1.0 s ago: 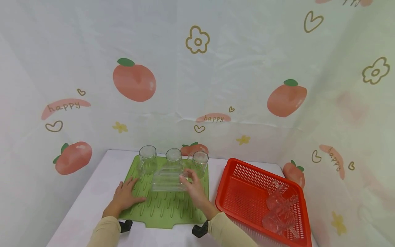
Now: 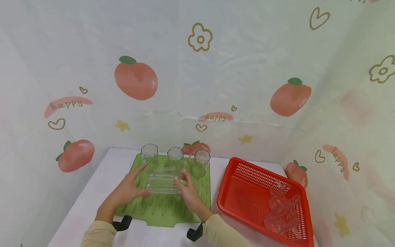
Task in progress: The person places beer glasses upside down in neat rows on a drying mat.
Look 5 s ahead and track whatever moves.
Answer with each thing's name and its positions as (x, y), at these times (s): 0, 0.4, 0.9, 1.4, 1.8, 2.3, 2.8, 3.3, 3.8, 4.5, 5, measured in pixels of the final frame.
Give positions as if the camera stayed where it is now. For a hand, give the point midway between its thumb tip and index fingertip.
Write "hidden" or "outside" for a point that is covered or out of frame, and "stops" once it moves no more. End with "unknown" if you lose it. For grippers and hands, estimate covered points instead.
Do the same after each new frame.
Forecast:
clear glass beer mug: (164, 183) (161, 181) (157, 179) (155, 179) (154, 178) (148, 177) (145, 178) (143, 179) (143, 182) stops
left hand: (147, 178) (153, 176) (152, 175) (150, 174) (148, 172) (143, 170) (143, 171) (144, 174) (144, 176) (145, 178) (140, 173)
right hand: (175, 176) (173, 176) (169, 176) (165, 181) (167, 182) (174, 179) (179, 180) (186, 178) (195, 175) (204, 175) (209, 174)

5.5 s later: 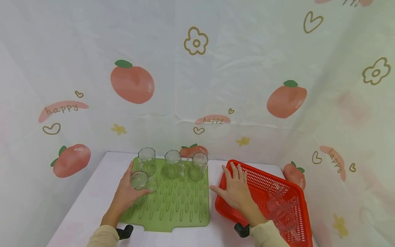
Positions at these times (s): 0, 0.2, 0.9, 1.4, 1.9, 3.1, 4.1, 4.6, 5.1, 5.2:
left hand: (138, 177) (138, 177) (137, 177) (133, 185) (133, 198) (134, 204) stops
right hand: (215, 177) (218, 176) (227, 176) (231, 176) (234, 175) (257, 175) (279, 186) (279, 192) stops

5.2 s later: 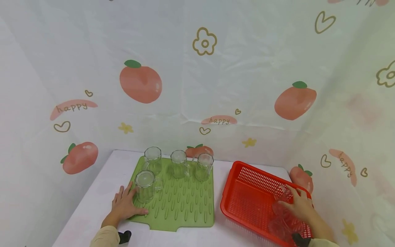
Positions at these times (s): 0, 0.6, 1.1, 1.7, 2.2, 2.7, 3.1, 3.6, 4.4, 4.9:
clear glass beer mug: (283, 199) (280, 198) (275, 191) (269, 180) (260, 176) (248, 175) (238, 174) (226, 172) (207, 174) (198, 174)
right hand: (283, 196) (282, 194) (276, 188) (273, 175) (270, 173) (258, 170) (250, 171) (238, 169) (219, 171) (210, 171)

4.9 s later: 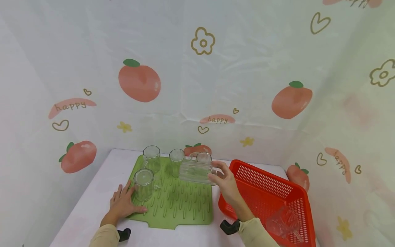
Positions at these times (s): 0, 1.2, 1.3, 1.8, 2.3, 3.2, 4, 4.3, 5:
clear glass beer mug: (197, 172) (183, 176) (181, 176) (178, 176) (174, 176) (172, 176) (173, 176) (172, 177) (175, 182)
left hand: (138, 200) (133, 195) (131, 192) (133, 175) (155, 170) (167, 173) (167, 169) (171, 172) (180, 183)
right hand: (208, 170) (194, 173) (193, 173) (189, 173) (185, 173) (181, 175) (180, 176) (181, 177) (193, 177)

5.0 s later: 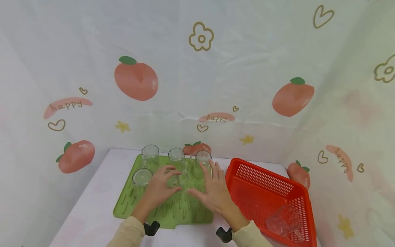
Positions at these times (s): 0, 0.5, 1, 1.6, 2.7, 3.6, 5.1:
left hand: (179, 183) (181, 184) (181, 186) (180, 182) (139, 181) (134, 192) (136, 199)
right hand: (192, 176) (200, 177) (201, 178) (207, 177) (231, 172) (254, 173) (282, 196)

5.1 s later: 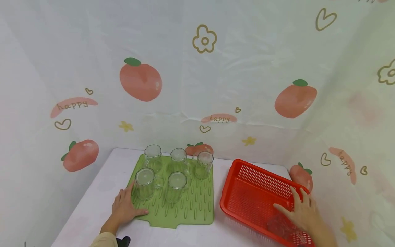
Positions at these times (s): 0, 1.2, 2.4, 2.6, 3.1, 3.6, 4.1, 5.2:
clear glass beer mug: (281, 224) (281, 220) (268, 197) (265, 194) (259, 187) (252, 182) (244, 177) (225, 169)
right hand: (284, 197) (278, 218) (269, 194) (267, 190) (261, 182) (259, 177) (255, 172) (231, 167)

